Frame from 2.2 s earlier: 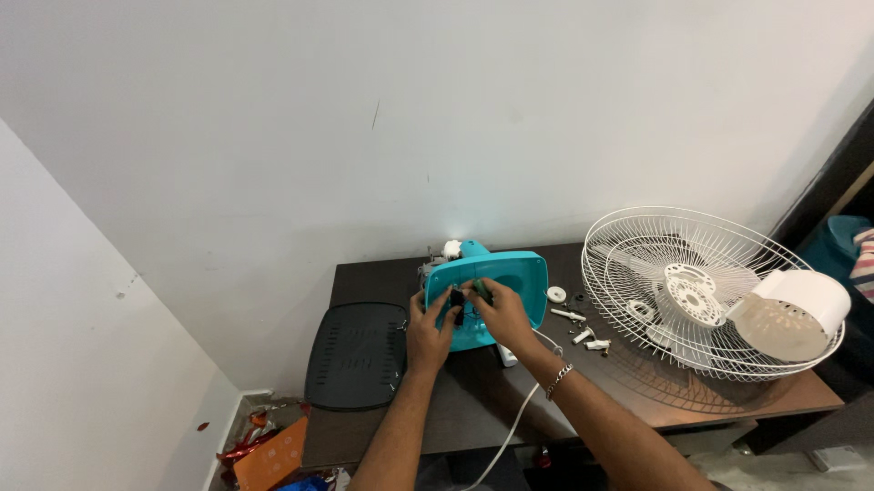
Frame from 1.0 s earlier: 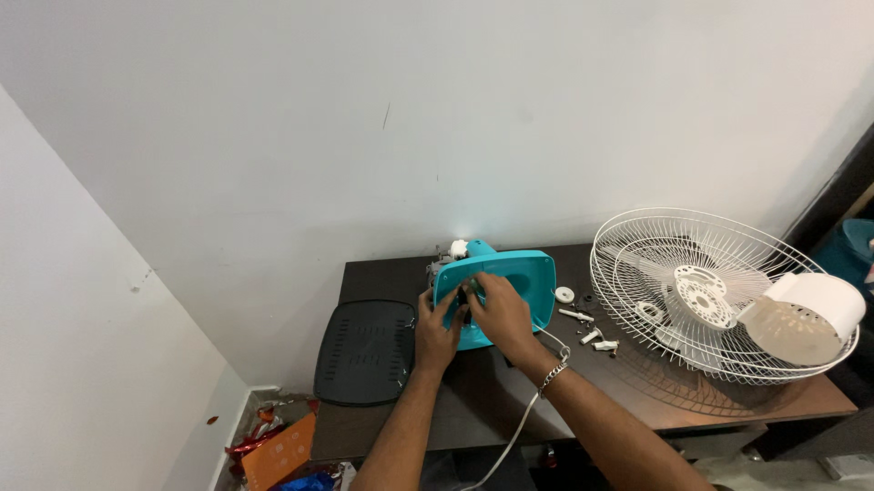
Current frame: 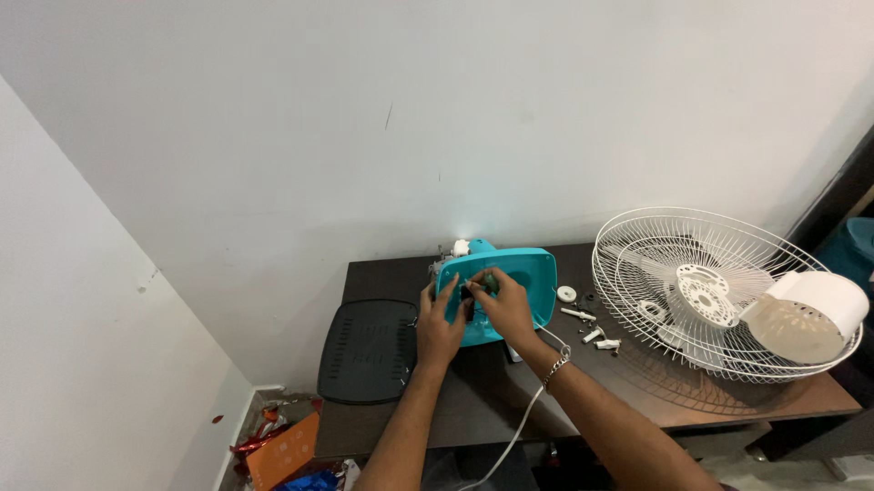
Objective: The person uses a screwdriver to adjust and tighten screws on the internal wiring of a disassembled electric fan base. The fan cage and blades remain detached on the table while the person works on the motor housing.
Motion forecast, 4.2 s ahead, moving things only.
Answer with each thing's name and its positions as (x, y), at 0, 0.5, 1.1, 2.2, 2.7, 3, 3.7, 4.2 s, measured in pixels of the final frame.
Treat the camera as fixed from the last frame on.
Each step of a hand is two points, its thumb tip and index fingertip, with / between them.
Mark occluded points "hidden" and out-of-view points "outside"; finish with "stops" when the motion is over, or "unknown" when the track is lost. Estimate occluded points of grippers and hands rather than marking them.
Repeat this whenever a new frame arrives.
green-handled screwdriver: (490, 284) (510, 277) (518, 312) (500, 313) (491, 305) stops
right hand: (471, 284)/(474, 282) (496, 275)/(490, 271) (500, 305)/(507, 301) (487, 319)/(496, 311) (486, 315)/(487, 305) (483, 318)/(488, 307) (491, 319)/(477, 307) (488, 326)/(471, 315)

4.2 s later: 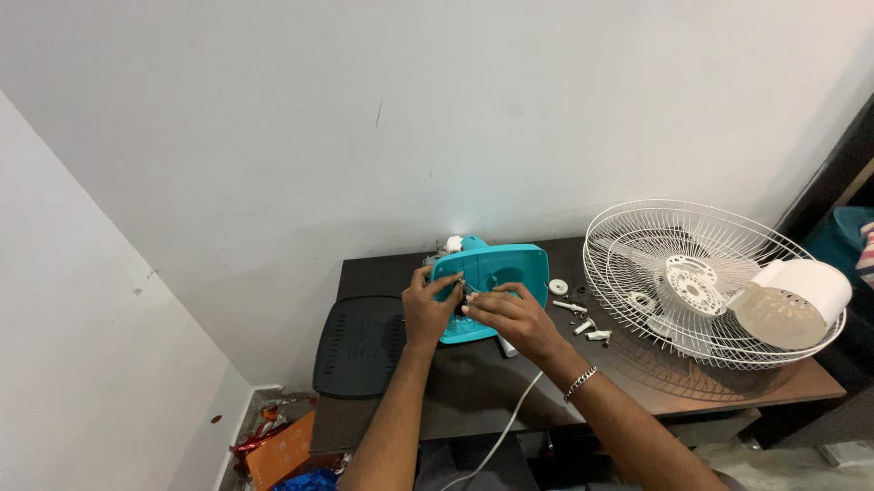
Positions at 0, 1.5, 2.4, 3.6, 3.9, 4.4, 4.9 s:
right hand: (481, 316)/(464, 306) (484, 319)/(472, 307) (478, 325)/(464, 312) (489, 295)/(499, 298) (489, 298)/(503, 300) (490, 296)/(501, 294) (481, 303)/(483, 287)

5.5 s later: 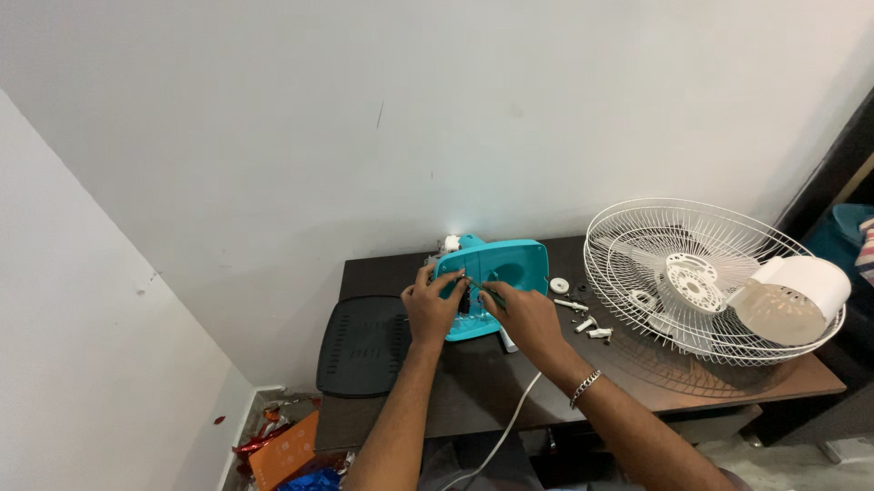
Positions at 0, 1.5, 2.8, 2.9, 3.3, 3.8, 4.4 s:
right hand: (481, 299)/(487, 288) (488, 308)/(467, 289) (482, 313)/(469, 299) (482, 313)/(469, 299) (484, 308)/(469, 298) (483, 311)/(471, 296) (478, 312)/(464, 298)

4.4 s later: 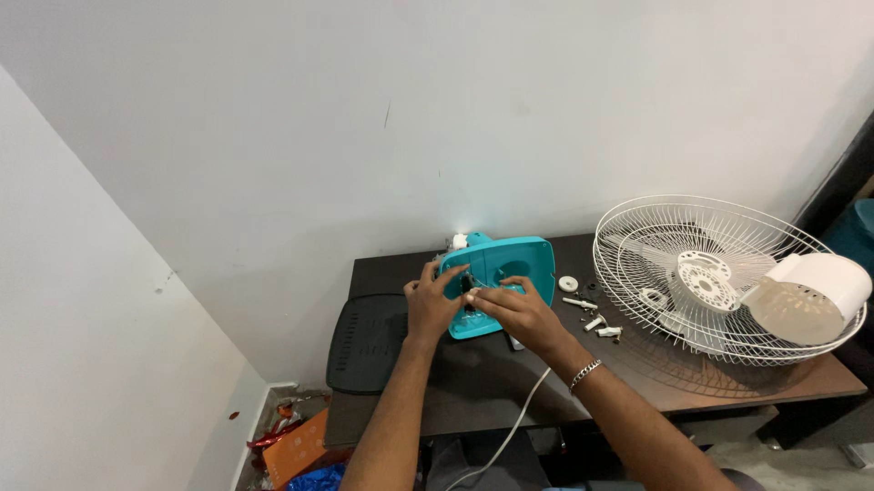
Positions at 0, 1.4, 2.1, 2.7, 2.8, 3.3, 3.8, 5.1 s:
green-handled screwdriver: (490, 292) (487, 315) (484, 332) (480, 339) (480, 339) (490, 329) (504, 328) (494, 306)
small metal screw: hidden hidden hidden (405, 370) (406, 368) (431, 335) hidden (464, 311)
left hand: (475, 296)/(464, 266) (406, 375)/(409, 362) (403, 374)/(400, 372) (410, 366)/(406, 359) (411, 366)/(407, 362) (428, 333)/(424, 334) (473, 336)/(466, 328) (459, 311)/(452, 300)
right hand: (485, 310)/(470, 297) (472, 317)/(476, 315) (469, 339)/(473, 334) (466, 348)/(470, 343) (466, 348)/(470, 343) (466, 334)/(460, 327) (482, 333)/(472, 329) (472, 314)/(470, 311)

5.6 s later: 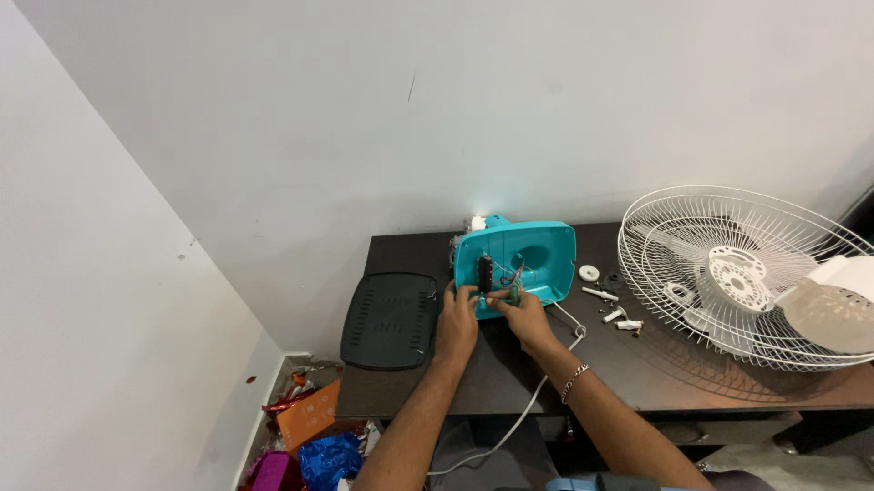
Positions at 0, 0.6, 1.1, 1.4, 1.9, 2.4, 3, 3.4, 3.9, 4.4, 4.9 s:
green-handled screwdriver: (515, 293) (515, 294) (515, 292) (517, 291) (521, 291) (547, 293) (517, 320) (515, 319) stops
left hand: (474, 298)/(471, 289) (474, 300)/(472, 290) (475, 298)/(473, 290) (486, 303)/(486, 290) (488, 299)/(488, 291) stops
right hand: (489, 301)/(488, 298) (491, 301)/(490, 299) (489, 300)/(492, 298) (493, 298)/(504, 294) (494, 298)/(505, 296) (532, 286)/(521, 293) (507, 319)/(519, 313) stops

